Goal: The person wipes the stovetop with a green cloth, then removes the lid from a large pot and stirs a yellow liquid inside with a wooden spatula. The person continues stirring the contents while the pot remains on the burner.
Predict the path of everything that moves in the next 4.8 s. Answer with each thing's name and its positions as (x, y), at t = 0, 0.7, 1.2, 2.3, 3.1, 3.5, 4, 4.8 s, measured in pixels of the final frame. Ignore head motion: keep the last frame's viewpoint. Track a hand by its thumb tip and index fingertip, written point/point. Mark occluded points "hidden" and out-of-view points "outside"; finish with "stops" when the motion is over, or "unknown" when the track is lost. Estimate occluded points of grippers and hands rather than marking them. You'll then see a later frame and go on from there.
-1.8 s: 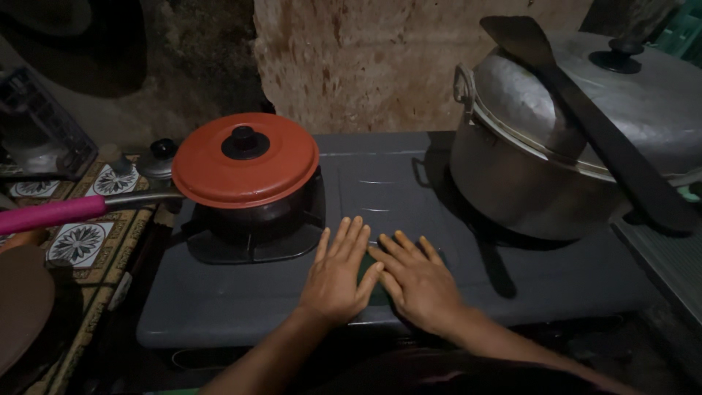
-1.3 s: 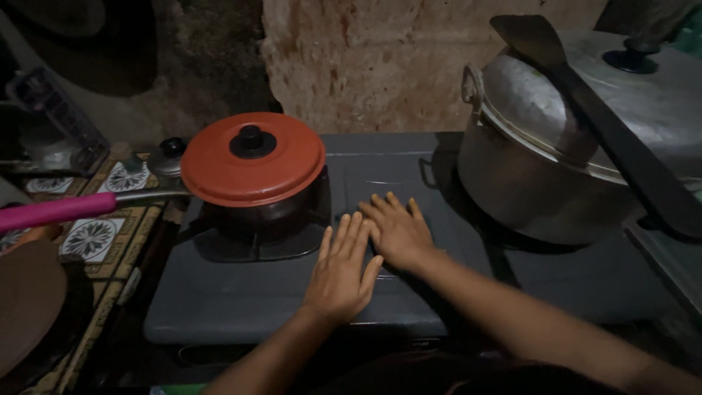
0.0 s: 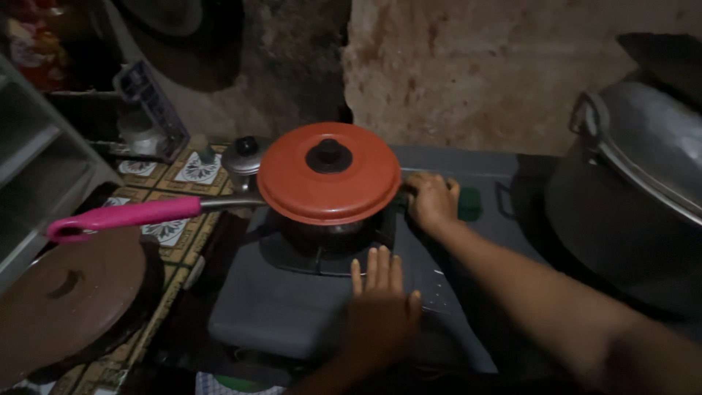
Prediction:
green cloth: (448, 203) (448, 216) (471, 292) (467, 299) (463, 256) (494, 288) (427, 303) (485, 317)
left hand: (416, 295)/(392, 258) (419, 290)/(394, 248) (426, 312)/(417, 256) (456, 335)/(460, 292) (460, 282)/(451, 242) (496, 325)/(485, 275) (423, 337)/(410, 294) (485, 355)/(473, 305)
right hand: (411, 196)/(407, 184) (414, 214)/(409, 203) (430, 291)/(419, 276) (500, 331)/(477, 294) (493, 281)/(471, 251) (528, 310)/(506, 279) (453, 326)/(430, 298) (523, 347)/(492, 307)

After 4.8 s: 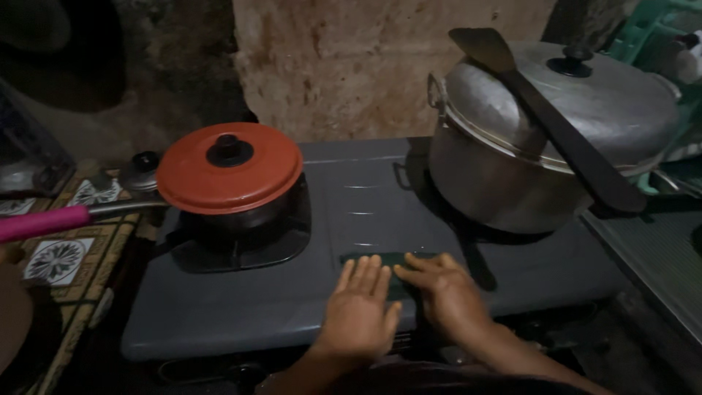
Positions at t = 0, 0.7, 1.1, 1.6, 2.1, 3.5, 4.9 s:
green cloth: (393, 274) (386, 253) (368, 231) (375, 212) (355, 188) (376, 247) (215, 330)
left hand: (396, 305)/(383, 267) (387, 279)/(374, 243) (376, 257)/(358, 222) (382, 234)/(366, 203) (357, 205)/(345, 179) (387, 280)/(367, 242) (211, 364)/(205, 330)
right hand: (426, 291)/(397, 264) (411, 259)/(391, 244) (400, 241)/(373, 221) (392, 230)/(382, 203) (361, 200)/(357, 178) (403, 277)/(382, 241) (245, 359)/(222, 330)

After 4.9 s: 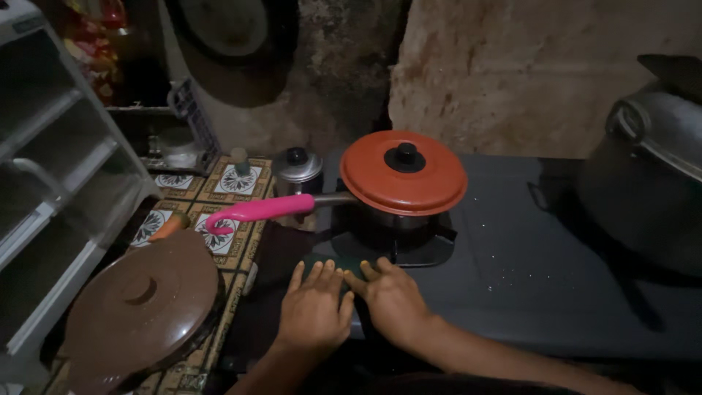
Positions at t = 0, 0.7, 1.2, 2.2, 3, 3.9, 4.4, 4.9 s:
green cloth: (346, 271) (326, 272) (370, 268) (502, 267) (515, 253) (546, 249) (525, 248) (475, 255)
left hand: (348, 297)/(337, 270) (332, 302)/(321, 270) (374, 297)/(365, 264) (492, 301)/(491, 267) (502, 286)/(501, 266) (540, 276)/(540, 246) (536, 272)/(514, 248) (488, 275)/(472, 262)
right hand: (370, 298)/(349, 272) (353, 292)/(335, 269) (402, 282)/(382, 266) (533, 282)/(515, 262) (553, 278)/(529, 253) (576, 263)/(554, 243) (554, 264)/(532, 246) (517, 279)/(483, 257)

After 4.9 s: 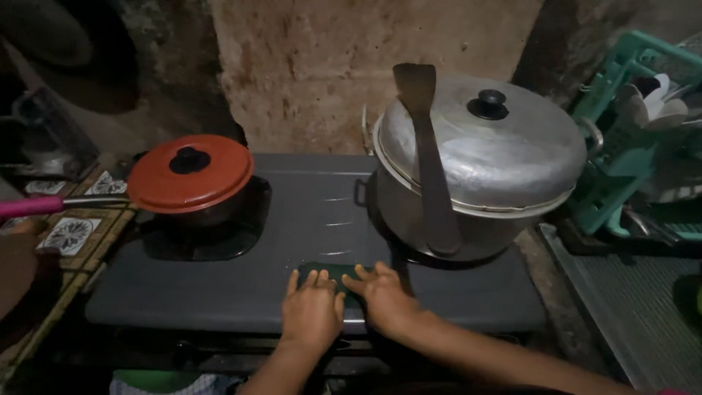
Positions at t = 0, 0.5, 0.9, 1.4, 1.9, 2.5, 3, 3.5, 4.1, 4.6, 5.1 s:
green cloth: (335, 275) (323, 276) (331, 283) (330, 283) (327, 273) (325, 248) (324, 233) (317, 228) (332, 240) stops
dark wooden spatula: (428, 157) (428, 157) (428, 157) (428, 157) (428, 157) (428, 157) (428, 157) (428, 157) (428, 157) (437, 147) (647, 99)
large aluminium pot lid: (483, 140) (483, 140) (483, 140) (483, 140) (483, 140) (483, 140) (483, 140) (483, 140) (483, 140) (483, 140) (468, 138)
left hand: (340, 296)/(330, 282) (333, 306)/(321, 291) (336, 308)/(326, 296) (336, 304)/(324, 290) (332, 295)/(323, 279) (319, 262)/(318, 255) (323, 253)/(318, 233) (325, 255)/(315, 223) (320, 255)/(313, 242) (365, 163)/(363, 149) (486, 109)/(494, 93)
right hand: (376, 302)/(345, 278) (365, 299)/(336, 279) (367, 300)/(338, 282) (367, 296)/(338, 283) (359, 285)/(336, 272) (350, 255)/(331, 245) (351, 246)/(331, 231) (340, 243)/(327, 225) (413, 270)/(388, 275) (459, 177)/(427, 180) (616, 168)/(610, 169)

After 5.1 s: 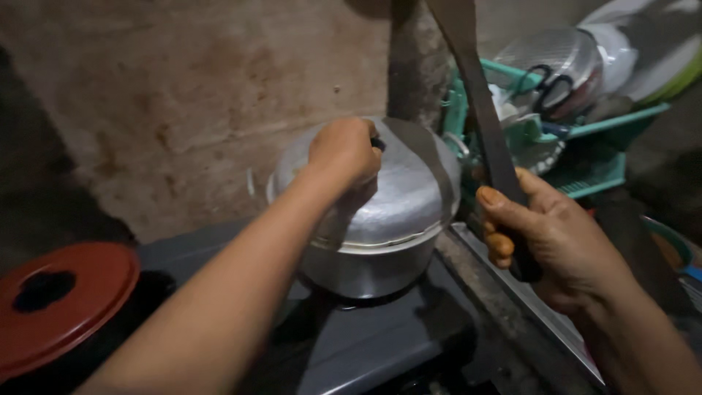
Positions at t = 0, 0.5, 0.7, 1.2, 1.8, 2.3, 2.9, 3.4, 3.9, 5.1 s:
dark wooden spatula: (487, 126) (527, 121) (541, 112) (483, 136) (452, 178) (443, 178) (459, 185) (418, 210) (396, 207) (447, 202)
large aluminium pot lid: (364, 181) (378, 175) (372, 135) (131, 93) (147, 209) (161, 231) (169, 252) (150, 259) (157, 266) (190, 287)
left hand: (371, 154)/(374, 137) (377, 142)/(379, 130) (356, 91)/(352, 81) (64, 85)/(45, 77) (103, 233)/(109, 229) (121, 253)/(124, 248) (129, 266)/(138, 263) (112, 288)/(113, 289) (125, 297)/(130, 297) (159, 306)/(175, 297)
right hand: (482, 191)/(480, 190) (518, 194)/(510, 186) (531, 186)/(522, 168) (514, 192)/(513, 196) (495, 198)/(482, 178) (486, 179)/(477, 157) (468, 155)/(473, 176) (431, 184)/(433, 192) (410, 188)/(409, 188) (456, 178)/(460, 186)

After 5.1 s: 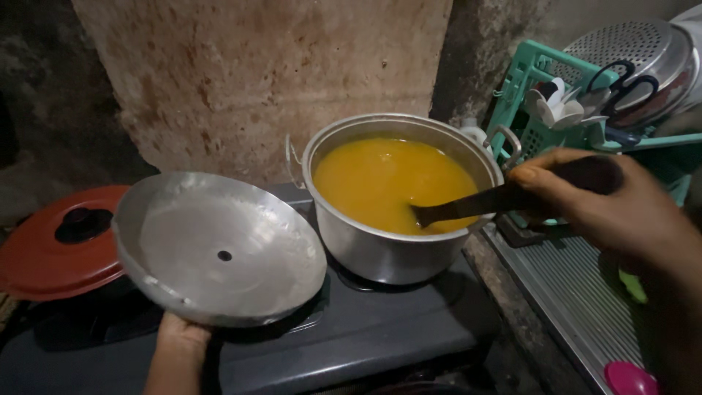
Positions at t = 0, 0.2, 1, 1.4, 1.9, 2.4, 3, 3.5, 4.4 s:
dark wooden spatula: (501, 199) (463, 201) (475, 193) (490, 194) (471, 199) (443, 199) stops
large aluminium pot lid: (220, 249) (233, 249) (161, 246) (143, 269) (159, 281) (207, 254) (135, 171) (123, 236) (135, 240)
left hand: (192, 264)/(206, 257) (205, 267)/(219, 259) (138, 242)/(149, 234) (114, 271)/(127, 263) (145, 299)/(159, 291) (185, 274)/(198, 265) (94, 131)/(77, 112) (148, 202)/(137, 183) (178, 210)/(177, 200)
right hand: (521, 174)/(521, 183) (481, 181)/(480, 186) (496, 181)/(490, 180) (508, 174)/(511, 177) (485, 177)/(486, 187) (456, 176)/(459, 182) (461, 175)/(463, 183) stops

